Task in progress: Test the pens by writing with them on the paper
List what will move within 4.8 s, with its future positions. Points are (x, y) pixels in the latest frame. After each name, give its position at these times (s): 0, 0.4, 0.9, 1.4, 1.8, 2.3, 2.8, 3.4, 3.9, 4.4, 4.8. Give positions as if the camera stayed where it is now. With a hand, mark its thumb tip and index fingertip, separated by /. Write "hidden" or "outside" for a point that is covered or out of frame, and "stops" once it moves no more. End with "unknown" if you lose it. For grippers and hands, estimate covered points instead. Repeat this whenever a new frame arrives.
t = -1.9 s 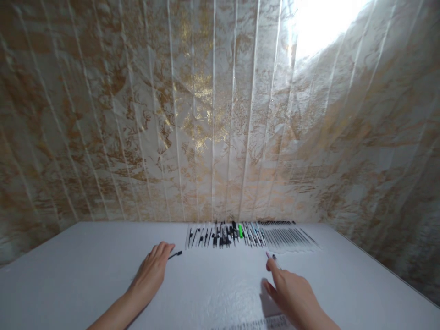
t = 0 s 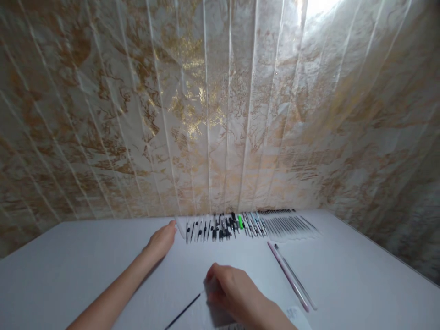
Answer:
clear gel pen: (176, 237) (183, 243) (193, 250) (191, 255) (205, 268) (206, 267) (207, 265) (207, 265) (208, 267) stops
thin black ink refill: (184, 311) (189, 294) (212, 245) (212, 254) (212, 266) hidden hidden hidden hidden hidden hidden
small black pen end cap: hidden hidden hidden hidden hidden (232, 254) (221, 260) (217, 260) (215, 263) (215, 265) (215, 267)
left hand: (174, 229)/(177, 227) (175, 225)/(177, 223) (198, 258)/(195, 260) (196, 257)/(194, 257) (208, 270)/(214, 265) (206, 258)/(211, 256) (211, 266)/(216, 271) (211, 268)/(214, 274) (213, 268)/(215, 279) (215, 277)/(216, 289) (213, 278)/(214, 288)
right hand: (216, 295)/(208, 282) (221, 298)/(216, 299) (233, 248)/(235, 254) (233, 256)/(234, 259) (220, 263)/(220, 265) (226, 256)/(225, 250) (219, 261)/(222, 261) (219, 260)/(219, 262) (217, 262)/(218, 265) (217, 262)/(225, 286) (215, 264)/(224, 288)

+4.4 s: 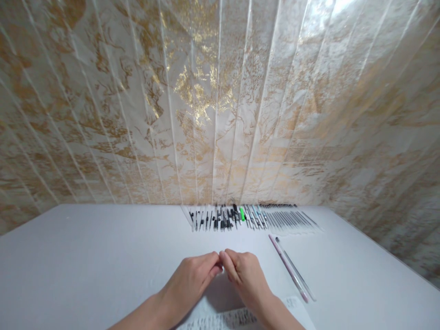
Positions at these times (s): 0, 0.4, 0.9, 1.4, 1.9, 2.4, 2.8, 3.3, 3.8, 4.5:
clear gel pen: (214, 257) (215, 258) (216, 259) (214, 251) (210, 241) (228, 261) outside outside stops
small black pen end cap: (220, 254) (220, 256) (220, 258) (219, 247) (217, 235) (234, 244) outside outside outside outside
left hand: (218, 265)/(218, 276) (215, 266)/(216, 275) (214, 262)/(216, 270) (214, 263)/(214, 270) (215, 246)/(218, 250) (219, 268)/(228, 235) (202, 301)/(215, 302) (198, 297)/(205, 280) (197, 307)/(207, 288) (199, 304)/(209, 287)
right hand: (220, 251)/(227, 274) (219, 252)/(227, 275) (220, 250)/(226, 268) (220, 251)/(226, 268) (224, 243)/(224, 258) (211, 304)/(219, 302) outside outside outside outside

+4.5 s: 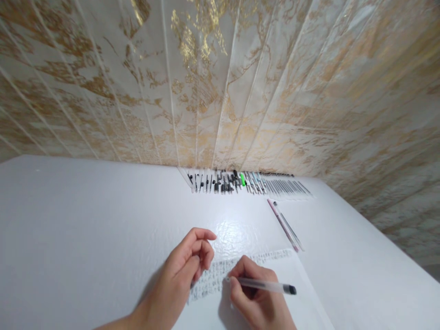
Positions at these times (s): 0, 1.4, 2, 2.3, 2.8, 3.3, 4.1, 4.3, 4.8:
clear gel pen: (262, 285) (257, 302) (206, 270) (235, 240) (297, 222) (294, 227) stops
small black pen end cap: (290, 290) (296, 316) (212, 253) (245, 203) (284, 204) (281, 204) stops
left hand: (204, 256)/(213, 242) (220, 293)/(222, 232) (221, 289)/(218, 236) (230, 297)/(222, 234) (225, 250)/(225, 240) (186, 173)/(187, 167) (190, 175)/(186, 170) (174, 189)/(182, 186) (192, 239)/(198, 244)
right hand: (229, 280)/(235, 292) (223, 297)/(218, 297) (198, 288)/(197, 298) (232, 242)/(226, 253) (301, 222)/(299, 227) (303, 218)/(299, 225) (306, 218)/(302, 223) (305, 218)/(300, 222) (264, 240)/(251, 230)

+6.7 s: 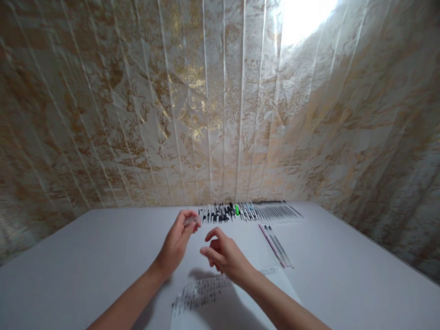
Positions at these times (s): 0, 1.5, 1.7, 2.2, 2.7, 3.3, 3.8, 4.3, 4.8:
clear gel pen: (191, 221) (195, 245) (198, 246) (199, 248) (199, 250) stops
small black pen end cap: hidden (224, 243) (218, 239) (213, 239) (213, 244) (212, 246) stops
left hand: (194, 223)/(197, 221) (199, 244)/(199, 247) (200, 246)/(201, 249) (201, 248)/(201, 251) (202, 250)/(202, 253) stops
right hand: (202, 254)/(203, 248) (227, 247)/(223, 245) (219, 242)/(220, 241) (215, 243)/(213, 242) (216, 245)/(212, 248) (213, 242)/(217, 258) (215, 250)/(216, 259) (213, 243)/(217, 259) (215, 239)/(218, 255)

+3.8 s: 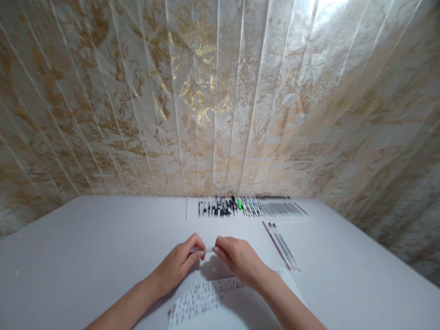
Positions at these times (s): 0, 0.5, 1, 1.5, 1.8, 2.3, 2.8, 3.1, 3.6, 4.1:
clear gel pen: (203, 250) (203, 251) (203, 250) (203, 248) (202, 247) (203, 248) (201, 245) (208, 251) (254, 288) (255, 292)
small black pen end cap: (214, 248) (216, 248) (217, 247) (216, 246) (216, 246) (215, 245) (214, 239) (225, 244) (276, 292) (274, 289)
left hand: (203, 251)/(203, 256) (202, 251)/(204, 256) (201, 252)/(204, 255) (201, 253)/(204, 256) (200, 251)/(203, 254) (199, 250)/(204, 254) (201, 245)/(205, 249) (207, 249)/(213, 249) unknown
right hand: (217, 249)/(218, 259) (215, 241)/(219, 259) (217, 237)/(221, 255) (215, 240)/(220, 255) (214, 240)/(221, 253) (215, 238)/(221, 256) (215, 236)/(217, 252) (200, 258)/(203, 264) (233, 288)/(234, 290) (227, 290)/(234, 297)

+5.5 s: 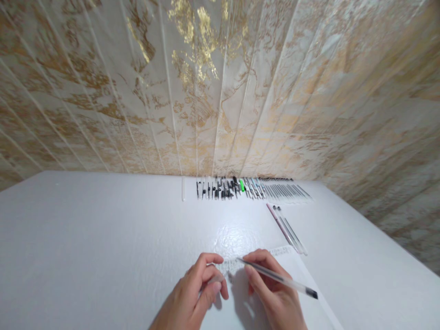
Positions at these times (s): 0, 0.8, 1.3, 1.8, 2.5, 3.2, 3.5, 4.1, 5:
clear gel pen: (278, 277) (261, 299) hidden (380, 240) (382, 228) stops
small black pen end cap: (312, 293) (288, 272) (284, 227) (283, 206) stops
clear pen barrel: hidden hidden hidden hidden hidden hidden (221, 241) (207, 223) (214, 229)
thin black ink refill: (197, 192) (197, 192) (197, 192) (197, 192) (195, 206) (191, 225) (229, 242) (239, 221) (211, 233)
small black pen end cap: (198, 183) (198, 183) (198, 183) (198, 183) (200, 198) (204, 221) (259, 276) (259, 276) (255, 270)
left hand: (220, 276)/(223, 266) (223, 293)/(229, 276) unknown
right hand: (247, 265)/(245, 269) (240, 281)/(239, 292) (269, 237)/(273, 256) (293, 212)/(296, 224) (296, 215)/(295, 223) (276, 232)/(270, 233) (246, 242)/(235, 239) (262, 221)/(257, 228) (252, 266)/(242, 267)

